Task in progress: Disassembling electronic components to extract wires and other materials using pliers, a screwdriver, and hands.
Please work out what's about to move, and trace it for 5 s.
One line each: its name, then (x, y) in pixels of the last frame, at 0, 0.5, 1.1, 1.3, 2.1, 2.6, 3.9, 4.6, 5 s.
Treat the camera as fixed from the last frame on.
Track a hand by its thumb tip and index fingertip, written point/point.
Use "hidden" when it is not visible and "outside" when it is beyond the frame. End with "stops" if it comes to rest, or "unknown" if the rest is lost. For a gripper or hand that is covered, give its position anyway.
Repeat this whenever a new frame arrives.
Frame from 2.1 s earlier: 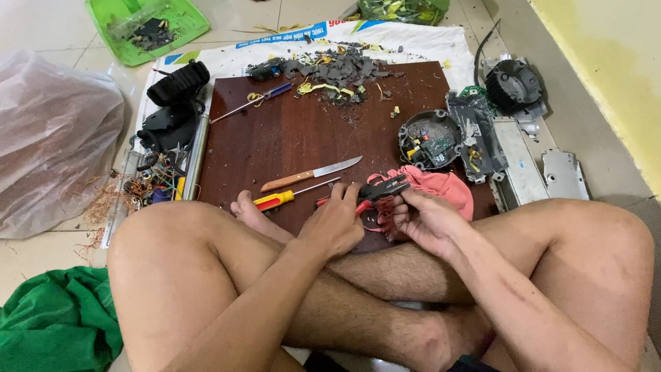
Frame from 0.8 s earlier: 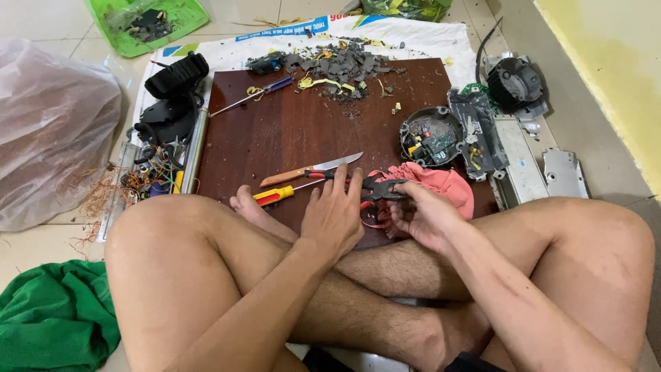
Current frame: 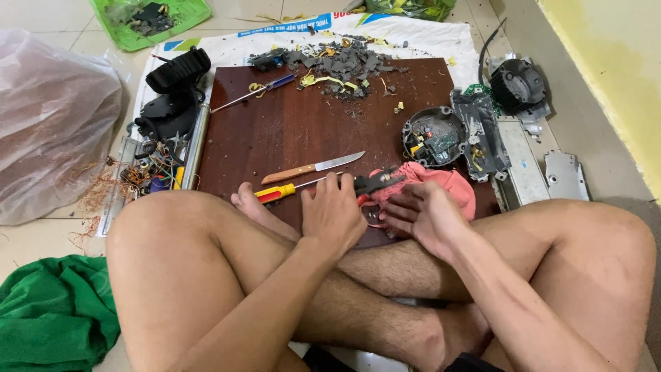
red and black pliers: (364, 187) (394, 173) (373, 188) (365, 198) (328, 195) (328, 195) (362, 214) (325, 184) (325, 190)
small wire-wound component: hidden hidden hidden hidden (388, 201) (386, 199) hidden (364, 218) (367, 201)
left hand: (357, 203)/(347, 188) (394, 196)/(381, 180) (358, 208)/(352, 195) (350, 211)/(349, 196) (383, 210)/(376, 189) (376, 200)/(378, 197) (342, 222)/(346, 204) (327, 197)/(310, 192) (362, 204)/(357, 190)
right hand: (413, 181)/(404, 185) (348, 244)/(347, 213) (406, 208)/(403, 204) (429, 193)/(433, 176) (399, 196)/(398, 192) (387, 201)/(389, 195) (416, 184)/(422, 174) (377, 222)/(370, 209) (374, 216)/(373, 204)

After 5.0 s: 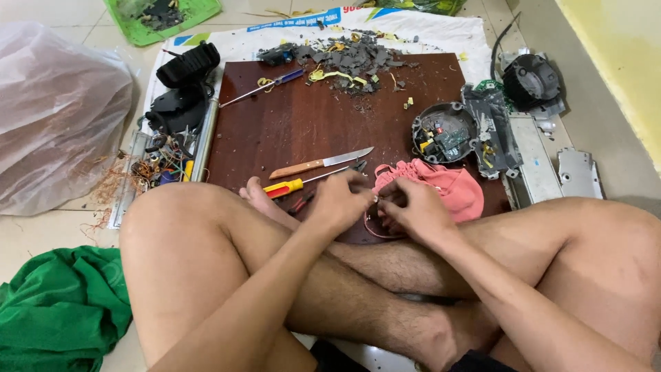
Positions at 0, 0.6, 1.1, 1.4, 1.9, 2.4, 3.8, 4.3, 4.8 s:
thin copper wire bundle: hidden (403, 195) (408, 189) (410, 189) (406, 193) (419, 188) hidden hidden (384, 202)
left hand: (369, 199)/(364, 186) (374, 200)/(377, 197) (367, 182)/(360, 176) (369, 192)/(369, 188) (363, 186)/(367, 181) (373, 193)/(369, 185) (382, 195)/(383, 192) (372, 192)/(373, 192) (374, 190)/(377, 190)
right hand: (382, 212)/(381, 200) (404, 192)/(398, 191) (413, 186)/(408, 183) (417, 188)/(413, 184) (411, 187)/(409, 190) (427, 179)/(422, 178) (384, 204)/(383, 207) (379, 210)/(379, 208) (386, 202)/(382, 196)

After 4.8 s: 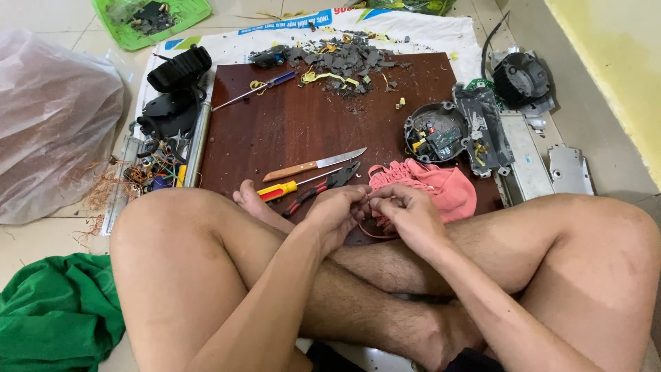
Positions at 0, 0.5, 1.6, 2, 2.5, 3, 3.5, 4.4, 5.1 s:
small wire-wound component: (369, 196) (371, 191) (368, 197) (368, 203) (383, 205) (366, 195) (364, 193) (370, 192) (371, 196)
thin copper wire bundle: (376, 202) (405, 180) (409, 197) (398, 198) (385, 198) (373, 199) (394, 188) (424, 199) (436, 194)
left hand: (365, 190)/(368, 190) (373, 185)/(372, 187) (365, 190)/(368, 191) (364, 201)/(366, 198) (382, 207)/(387, 206) (361, 189)/(361, 187) (363, 187)/(360, 187) (366, 190)/(364, 184) (372, 197)/(369, 191)
right hand: (377, 201)/(373, 196) (406, 176)/(404, 174) (408, 177)/(410, 181) (373, 214)/(373, 209) (388, 198)/(384, 199) (379, 198)/(375, 199) (387, 182)/(388, 191) (430, 171)/(428, 177) (446, 171)/(443, 172)

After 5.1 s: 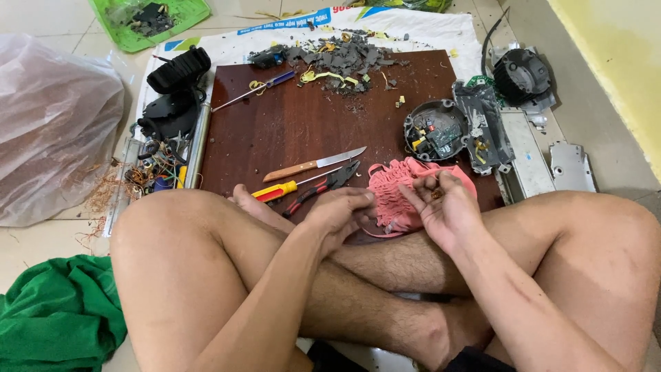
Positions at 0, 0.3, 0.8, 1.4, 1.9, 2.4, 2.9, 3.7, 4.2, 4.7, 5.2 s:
small wire-wound component: (371, 196) (356, 193) (377, 202) (374, 194) (366, 198) (361, 204) (378, 203) (367, 195) stops
thin copper wire bundle: (436, 193) (415, 182) (393, 190) (408, 183) hidden hidden hidden (391, 191) (394, 189) (390, 193) (385, 197)
left hand: (372, 197)/(369, 191) (356, 189)/(351, 184) (376, 202)/(379, 198) (379, 199)/(376, 194) (364, 196)/(361, 186) (361, 200)/(364, 193) (381, 208)/(375, 200) (360, 191)/(365, 183) (369, 198)/(370, 186) (366, 199)/(360, 193) (370, 192)/(368, 187)
right hand: (446, 170)/(442, 172) (408, 172)/(413, 174) (386, 192)/(385, 195) (411, 171)/(413, 178) (372, 210)/(371, 211) (374, 206)/(372, 209) (381, 191)/(378, 201) (387, 189)/(384, 192) (395, 183)/(396, 189) (377, 208)/(378, 201) (382, 200)/(376, 198)

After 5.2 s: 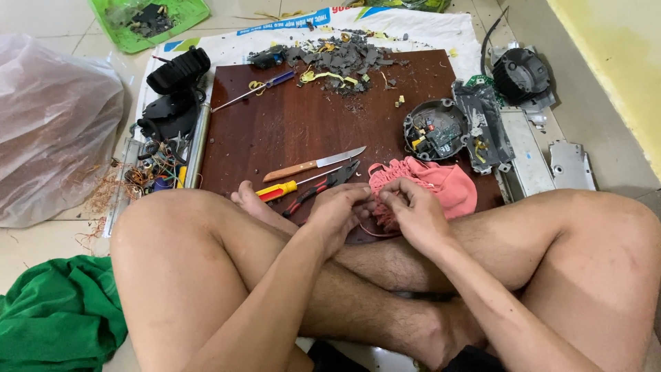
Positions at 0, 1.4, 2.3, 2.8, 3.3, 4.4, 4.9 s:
small wire-wound component: (372, 194) (377, 196) (376, 194) (375, 178) (392, 215) (374, 205) (387, 220)
thin copper wire bundle: (385, 196) hidden (390, 193) (390, 181) hidden hidden hidden
left hand: (370, 191)/(368, 186) (380, 201)/(374, 192) (376, 195)/(374, 193) (370, 177)/(367, 173) (394, 228)/(393, 230) (376, 205)/(373, 199) (390, 226)/(390, 223)
right hand: (382, 199)/(376, 197) (378, 192)/(375, 191) (387, 190)/(391, 203) (387, 180)/(398, 201) (395, 191)/(405, 210) (374, 216)/(379, 224) (392, 206)/(394, 221)

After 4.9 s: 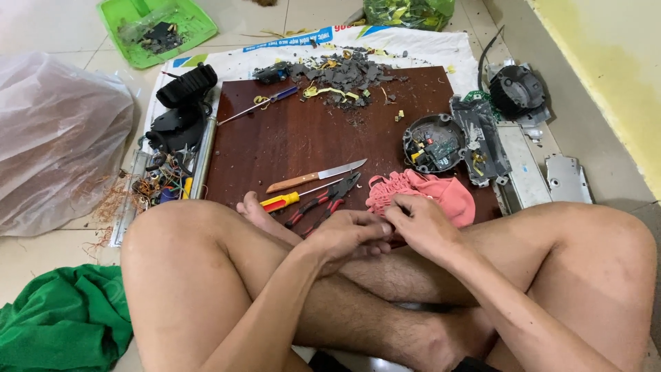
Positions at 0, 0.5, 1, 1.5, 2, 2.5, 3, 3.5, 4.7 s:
small wire-wound component: (387, 225) (367, 208) (382, 218) (362, 205) (371, 214) (376, 207) (367, 208) (379, 216) (368, 211)
thin copper wire bundle: hidden (398, 203) (402, 197) (405, 191) (396, 197) (387, 202) (380, 214) (393, 209) (407, 194)
left hand: (390, 231)/(390, 229) (361, 206)/(363, 198) (383, 224)/(381, 218) (359, 200)/(358, 203) (367, 213)/(365, 213) (373, 206)/(376, 212) (364, 202)/(362, 202) (379, 219)/(376, 211) (369, 212)/(369, 207)
right hand: (392, 212)/(395, 226) (395, 209)/(419, 232) (384, 196)/(394, 222) (405, 183)/(414, 213) (375, 227)/(374, 197) (390, 196)/(381, 205) (386, 198)/(383, 206) (395, 196)/(391, 205) (411, 183)/(409, 191)

